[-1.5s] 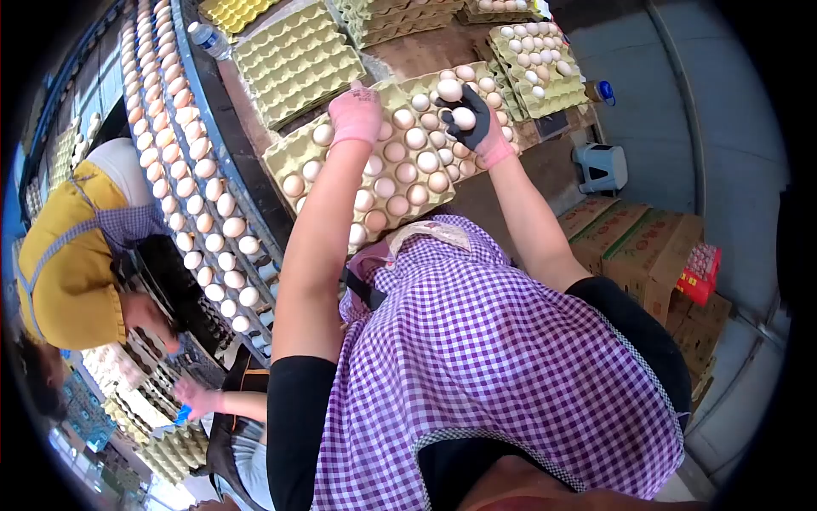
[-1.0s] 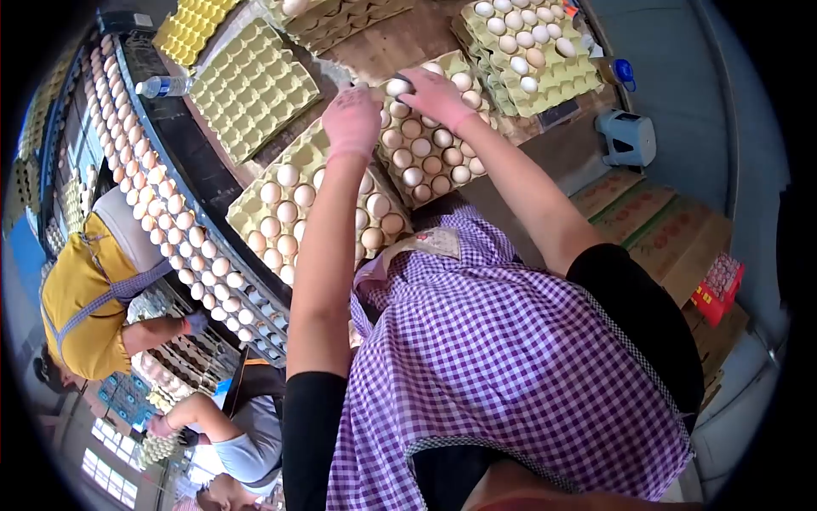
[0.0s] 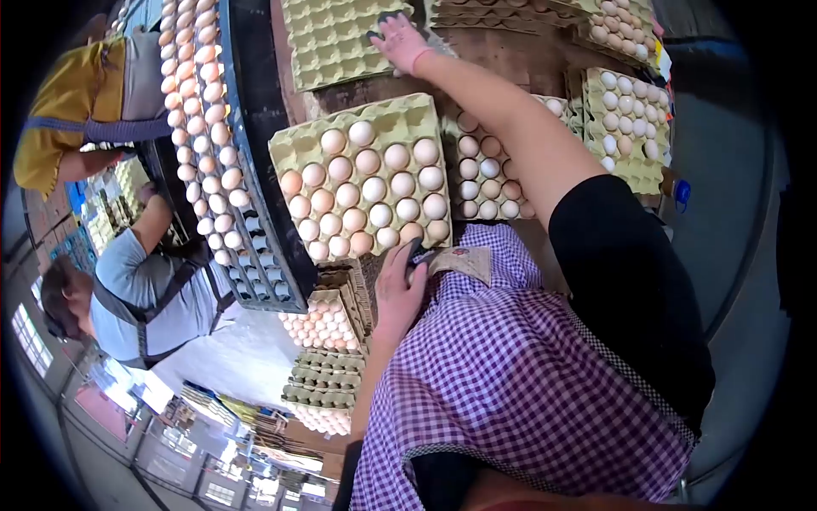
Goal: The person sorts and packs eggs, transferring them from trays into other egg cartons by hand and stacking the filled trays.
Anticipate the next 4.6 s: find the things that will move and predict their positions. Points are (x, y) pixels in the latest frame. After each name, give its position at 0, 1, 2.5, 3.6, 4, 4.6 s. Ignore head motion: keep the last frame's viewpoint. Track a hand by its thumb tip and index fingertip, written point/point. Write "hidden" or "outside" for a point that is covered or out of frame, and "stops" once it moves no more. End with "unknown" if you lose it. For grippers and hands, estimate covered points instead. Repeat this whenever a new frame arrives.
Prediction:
green pulp egg tray: (347, 36) (516, 161) stops
pale egg: (363, 133) (363, 133) (362, 127) (524, 174) (517, 171) (507, 166)
left hand: (427, 267)/(418, 244) (320, 264)/(319, 244) (290, 246)/(267, 232) (349, 241)/(316, 222) (360, 184)/(333, 155) (343, 188)/(321, 173)
right hand: (392, 61)/(373, 35) (463, 221)/(495, 206) (346, 152)/(338, 136) (516, 183)/(528, 174) (467, 163)/(471, 131) (422, 156)/(414, 133)

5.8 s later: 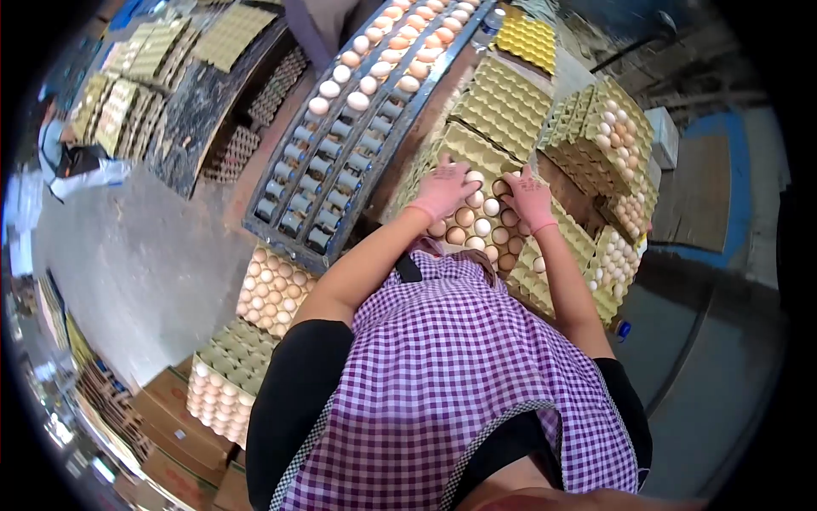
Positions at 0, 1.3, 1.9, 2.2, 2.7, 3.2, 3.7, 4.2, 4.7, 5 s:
handful of eggs: hidden (441, 186) (468, 188) (463, 206) (452, 205) (326, 154) (330, 146) hidden hidden hidden
handful of eggs: hidden (481, 196) (503, 211) (526, 225) (496, 216) (346, 122) (365, 119) hidden hidden hidden
handful of eggs: hidden hidden hidden hidden hidden (437, 202) (437, 202) (437, 202) (439, 198) (405, 212)
handful of eggs: hidden hidden hidden hidden hidden hidden hidden (511, 223) (510, 222) (479, 222)
left hand: (475, 186)/(464, 170) (442, 189)/(447, 169) (479, 207)/(480, 187) (469, 198)/(471, 197) (465, 218)/(464, 203) (340, 160)/(320, 142) (352, 188)/(330, 166) (425, 204)/(436, 189) (433, 210)/(443, 189) (406, 230)/(414, 200)
right hand: (503, 197)/(506, 177) (461, 194)/(467, 171) (495, 212)/(502, 204) (527, 224)/(520, 204) (487, 231)/(487, 215) (344, 126)/(344, 105) (436, 103)/(441, 89) (517, 233)/(528, 220) (508, 225)/(514, 211) (471, 230)/(473, 206)

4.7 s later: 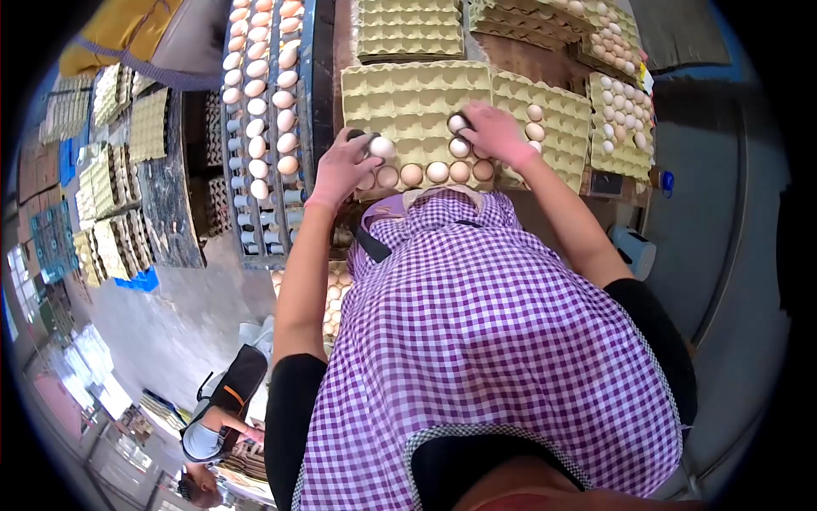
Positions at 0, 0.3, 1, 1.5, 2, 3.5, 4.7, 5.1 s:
handful of eggs: (371, 147) (345, 182) (227, 202) (228, 189) hidden hidden hidden hidden
handful of eggs: (466, 125) (424, 147) (236, 161) (240, 142) hidden hidden hidden hidden
handful of eggs: (378, 178) hidden hidden hidden (392, 168) (405, 131) (292, 207) (285, 215)
handful of eggs: hidden hidden hidden hidden (487, 123) (511, 137) (303, 177) (278, 168)
left hand: (371, 163)/(369, 136) (355, 199)/(346, 166) (227, 203)/(218, 206) (247, 204)/(224, 199) (407, 185)/(404, 157) (406, 140)/(402, 124) (294, 211)/(280, 209) (300, 225)/(269, 221)
right hand: (463, 130)/(464, 111) (415, 162)/(407, 135) (228, 174)/(216, 153) (217, 132)/(214, 112) (475, 117)/(479, 98) (525, 135)/(511, 126) (308, 187)/(288, 169) (268, 156)/(259, 139)

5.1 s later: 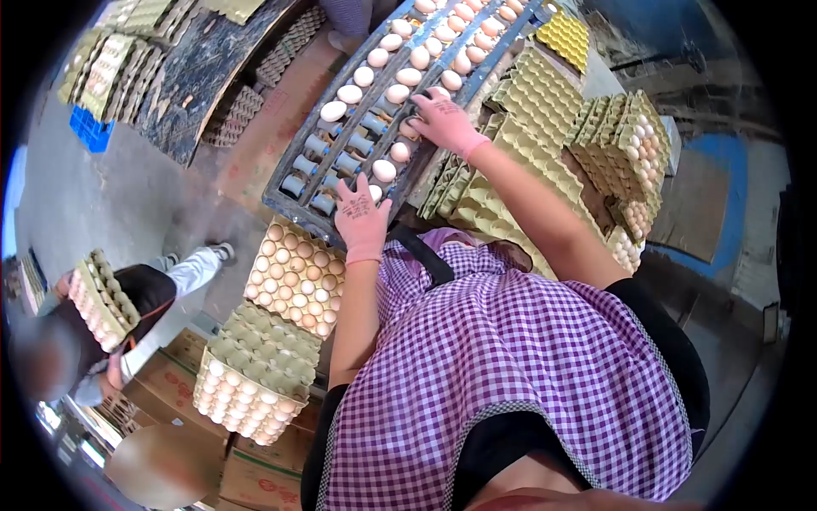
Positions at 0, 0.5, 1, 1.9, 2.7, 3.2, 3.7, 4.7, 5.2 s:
green pulp egg tray: (521, 185) (528, 189) (610, 119) (539, 102) stops
handful of eggs: (378, 181) (394, 174) (394, 174) hidden hidden hidden hidden hidden hidden
handful of eggs: hidden hidden hidden (519, 146) (508, 147) (365, 148) (362, 149) hidden hidden
handful of eggs: hidden hidden hidden (553, 178) (544, 158) (399, 119) (387, 107) hidden hidden
handful of eggs: hidden hidden hidden hidden hidden hidden hidden (540, 188) (563, 194)
left hand: (390, 202)/(360, 175) (490, 177)/(481, 167) (593, 201)/(590, 182) (528, 162)/(532, 144) (522, 153)/(513, 135) (372, 152)/(349, 141) (359, 188)/(339, 162) (521, 171)/(522, 150) (525, 165)/(522, 159)
right hand: (412, 121)/(413, 100) (533, 232)/(550, 214) (606, 177)/(638, 147) (543, 183)/(553, 169) (540, 165)/(539, 150) (400, 126)/(393, 103) (407, 103)/(407, 81) (529, 188)/(541, 172) (567, 192)/(562, 182)

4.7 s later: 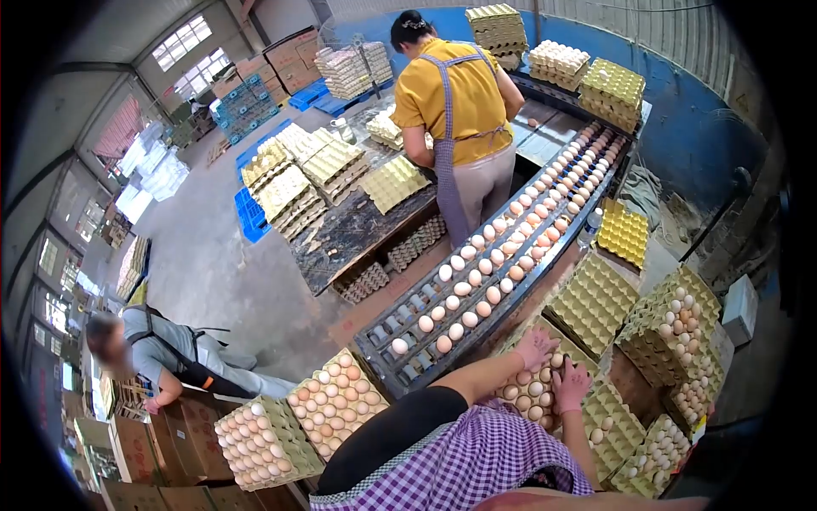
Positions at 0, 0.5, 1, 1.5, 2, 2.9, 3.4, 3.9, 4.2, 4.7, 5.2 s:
handful of eggs: (543, 347) (550, 348) (539, 336) (551, 361) (533, 357) (410, 303) (416, 305) hidden hidden hidden hidden
handful of eggs: (566, 373) (585, 376) (602, 391) (589, 378) (579, 380) (429, 290) (448, 281) hidden hidden hidden hidden
handful of eggs: hidden hidden hidden hidden hidden hidden hidden (567, 384) (579, 391) (578, 399) (578, 383)
left hand: (549, 358)/(553, 340) (559, 355)/(558, 350) (547, 341)/(553, 338) (552, 371)/(560, 359) (543, 361)/(543, 352) (412, 302)/(403, 297) (417, 323)/(404, 306) (531, 354)/(540, 341) (524, 354)/(531, 344) (516, 357)/(523, 352) (517, 373)/(516, 363)
right hand: (556, 374)/(570, 360) (588, 373)/(588, 366) (591, 388)/(603, 378) (582, 382)/(592, 370) (570, 386)/(582, 373) (426, 294)/(426, 278) (462, 268)/(467, 251) (564, 386)/(574, 372) (573, 382)/(578, 374) (580, 393)/(578, 381) (568, 392)/(576, 377)

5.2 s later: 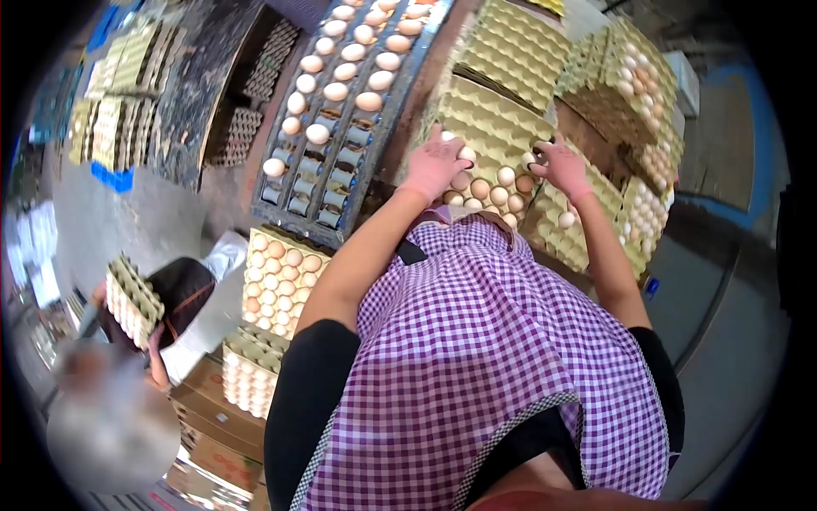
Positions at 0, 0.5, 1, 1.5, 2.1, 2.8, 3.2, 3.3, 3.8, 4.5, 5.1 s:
handful of eggs: (457, 151) (335, 189) hidden hidden hidden hidden hidden hidden hidden hidden hidden
handful of eggs: (540, 156) (351, 158) hidden hidden hidden hidden hidden hidden hidden hidden hidden
handful of eggs: hidden hidden hidden (443, 173) (461, 173) (428, 177) (304, 189) (300, 188) (303, 200) hidden hidden
handful of eggs: hidden hidden hidden (493, 184) (512, 177) (460, 190) (327, 163) (313, 163) (310, 172) hidden hidden
handful of eggs: hidden hidden hidden hidden hidden hidden hidden hidden hidden (536, 182) (522, 202)
left hand: (461, 162)/(454, 149) (348, 199)/(319, 186) (351, 141)/(327, 127) (439, 176)/(448, 159) (466, 182)/(463, 167) (430, 196)/(429, 182) (315, 193)/(294, 188) (313, 193)/(292, 187) (336, 221)/(323, 207) (486, 216)/(499, 195) (505, 195)/(504, 181)
right hand: (531, 168)/(534, 148) (355, 160)/(349, 137) (431, 124)/(431, 101) (481, 194)/(485, 174) (514, 178)/(518, 171) (463, 203)/(460, 189) (330, 168)/(324, 144) (314, 166)/(309, 145) (333, 204)/(322, 199) (534, 185)/(541, 173) (525, 209)/(527, 194)

